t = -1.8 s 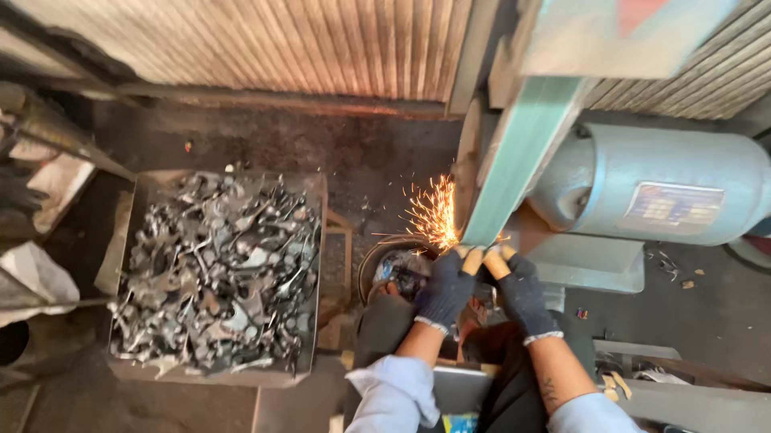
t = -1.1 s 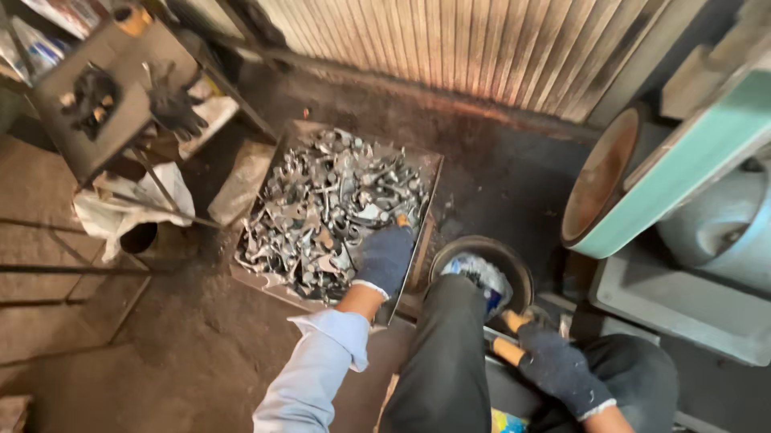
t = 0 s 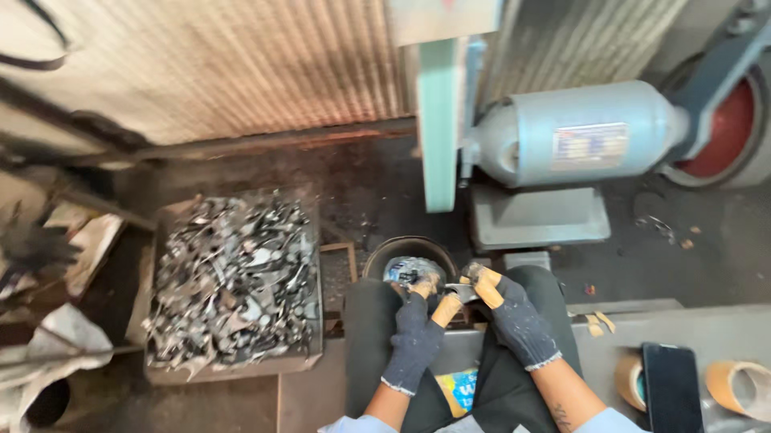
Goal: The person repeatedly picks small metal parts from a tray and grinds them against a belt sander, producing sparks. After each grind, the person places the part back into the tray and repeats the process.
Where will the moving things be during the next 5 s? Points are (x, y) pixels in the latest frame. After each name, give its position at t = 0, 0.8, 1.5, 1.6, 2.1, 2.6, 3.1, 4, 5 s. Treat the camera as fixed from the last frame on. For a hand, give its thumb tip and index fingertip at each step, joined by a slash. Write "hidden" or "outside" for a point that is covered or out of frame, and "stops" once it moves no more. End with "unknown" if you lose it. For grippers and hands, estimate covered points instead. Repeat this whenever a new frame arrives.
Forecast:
small forked metal part: (459, 290) (453, 229) (451, 226) (441, 223) (455, 231) hidden hidden hidden hidden
small forked metal part: hidden hidden hidden hidden hidden hidden (445, 276) (463, 226) (463, 222)
left hand: (454, 299)/(449, 290) (456, 224)/(456, 231) (446, 233)/(448, 232) (441, 222)/(441, 221) (456, 236)/(447, 236) (300, 267)/(300, 265) (447, 286)/(445, 289) (465, 232)/(466, 229) (465, 219)/(467, 224)
right hand: (475, 280)/(462, 278) (455, 217)/(449, 229) (456, 230)/(453, 231) (446, 216)/(442, 222) (459, 237)/(464, 232) (426, 329)/(420, 299) (460, 286)/(455, 267) (477, 229)/(471, 222) (460, 224)/(455, 228)

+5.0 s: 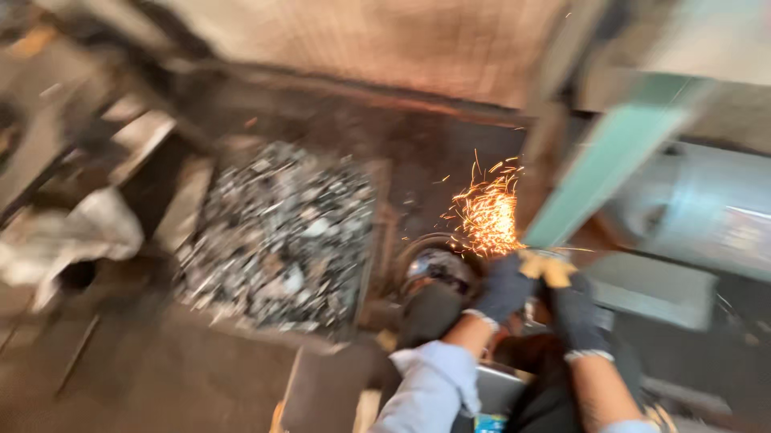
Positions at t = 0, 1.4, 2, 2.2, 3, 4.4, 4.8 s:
small forked metal part: hidden (518, 293) (538, 260) (548, 266) (527, 253) hidden hidden
small forked metal part: hidden hidden hidden hidden hidden (524, 248) (545, 258)
left hand: (551, 253)/(546, 256) (511, 303)/(509, 305) (541, 259)/(533, 264) (551, 277)/(553, 276) (528, 252)/(526, 252) (528, 247)/(526, 248) (553, 258)/(551, 260)
right hand: (544, 257)/(533, 257) (530, 305)/(521, 291) (550, 258)/(537, 261) (565, 273)/(557, 259) (537, 251)/(525, 251) (536, 250)/(524, 249) (558, 258)/(551, 254)

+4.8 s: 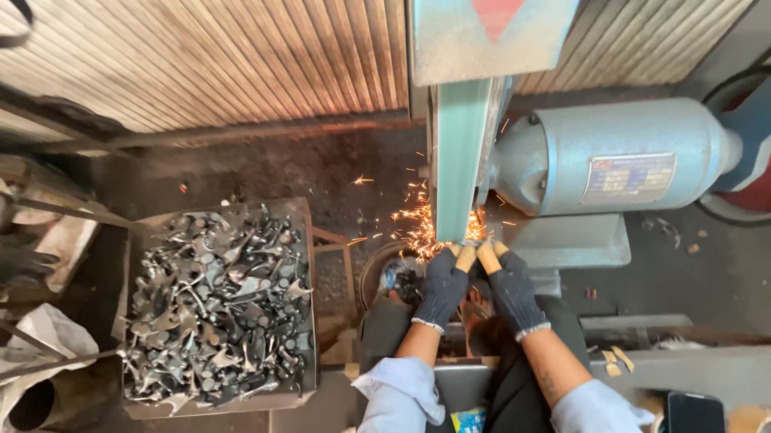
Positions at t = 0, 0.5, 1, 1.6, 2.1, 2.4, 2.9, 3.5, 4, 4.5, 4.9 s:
small forked metal part: (471, 244) (464, 270) (466, 243) hidden hidden hidden hidden hidden hidden hidden hidden
small forked metal part: hidden hidden hidden hidden (453, 293) (451, 241) (473, 244) (460, 250) (469, 244) hidden hidden
left hand: (476, 243)/(478, 244) (459, 272)/(461, 275) (467, 244)/(465, 242) (301, 280)/(300, 280) (452, 299)/(457, 298) (451, 240)/(451, 241) (477, 248)/(480, 247) (462, 255)/(465, 258) (474, 244)/(472, 243) (293, 266)/(294, 262) (352, 304)/(352, 302)
right hand: (479, 241)/(476, 239) (473, 279)/(468, 282) (474, 240)/(465, 250) (438, 321)/(438, 300) (468, 301)/(459, 289) (454, 238)/(448, 240) (481, 246)/(478, 234) (471, 254)/(464, 254) (482, 245)/(474, 244) (435, 337)/(437, 300) (421, 331)/(417, 301)

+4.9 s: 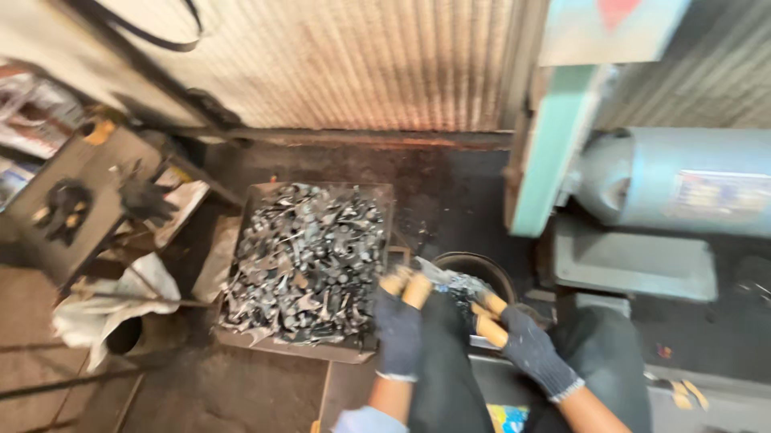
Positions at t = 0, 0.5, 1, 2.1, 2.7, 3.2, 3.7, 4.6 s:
small forked metal part: (428, 269) (527, 266) (536, 253) (529, 250) hidden hidden hidden hidden
left hand: (424, 281)/(423, 281) (525, 271)/(527, 282) (536, 251)/(534, 255) (529, 248)/(529, 248) (368, 251)/(361, 249) (349, 224)/(337, 222) (357, 236)/(341, 243) (523, 244)/(519, 249)
right hand: (481, 324)/(480, 299) (539, 278)/(530, 269) (542, 245)/(530, 254) (537, 245)/(528, 255) (519, 315)/(526, 300) (488, 353)/(489, 331) (474, 348)/(471, 325) (526, 241)/(518, 253)

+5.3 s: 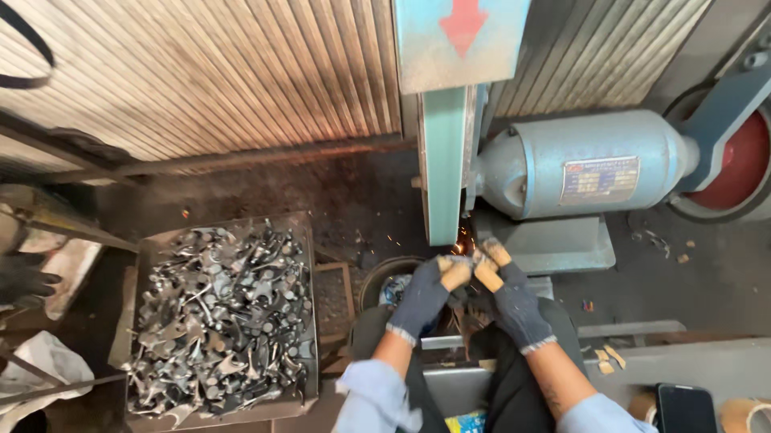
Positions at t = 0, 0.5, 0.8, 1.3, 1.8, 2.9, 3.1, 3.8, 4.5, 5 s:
small forked metal part: hidden hidden hidden hidden (374, 296) (448, 241) (451, 259) (430, 245) hidden hidden
left hand: (467, 269)/(462, 258) (459, 264)/(462, 262) (449, 253)/(448, 251) (368, 290)/(368, 280) (372, 304)/(365, 295) (452, 243)/(456, 243) (453, 270)/(440, 248) (431, 244)/(426, 248) (260, 275)/(254, 279) (391, 310)/(374, 282)
right hand: (480, 257)/(476, 244) (467, 258)/(461, 260) (456, 252)/(447, 261) (470, 296)/(468, 274) (417, 331)/(413, 305) (456, 238)/(453, 234) (469, 255)/(463, 245) (432, 241)/(428, 250) (432, 308)/(435, 288) (408, 313)/(397, 301)

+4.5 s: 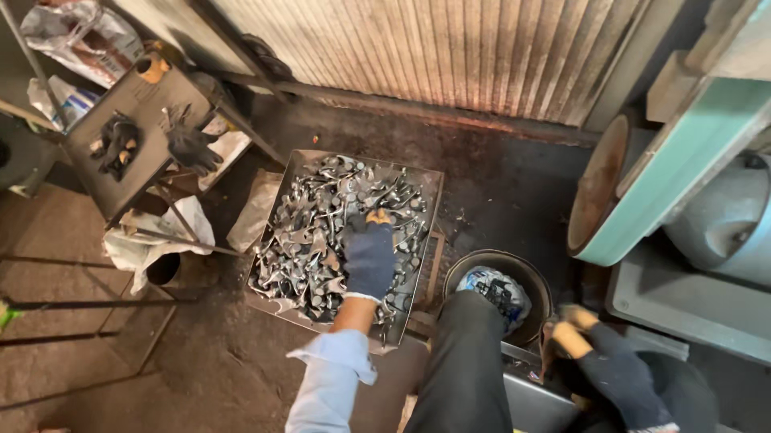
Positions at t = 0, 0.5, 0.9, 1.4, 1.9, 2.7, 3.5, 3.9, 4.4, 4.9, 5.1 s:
small forked metal part: hidden (528, 306) (589, 290) (580, 242) (584, 290) (593, 261) hidden hidden hidden hidden hidden
small forked metal part: hidden hidden hidden hidden hidden hidden hidden (514, 309) (553, 271) (552, 246) (565, 243)
left hand: (398, 221)/(390, 223) (526, 315)/(514, 277) (587, 300)/(585, 304) (577, 244)/(569, 246) (581, 305)/(574, 290) (599, 263)/(596, 264) (377, 225)/(378, 216) (503, 317)/(502, 289) (546, 278)/(547, 288) (556, 245)/(547, 251) (566, 247)/(570, 247)
right hand: (564, 333)/(570, 313) (539, 328)/(526, 308) (601, 304)/(587, 294) (592, 235)/(575, 239) (608, 295)/(595, 284) (605, 264)/(588, 271) (486, 357)/(496, 335) (525, 318)/(509, 311) (564, 284)/(550, 276) (561, 236)/(550, 240) (575, 242)/(567, 236)

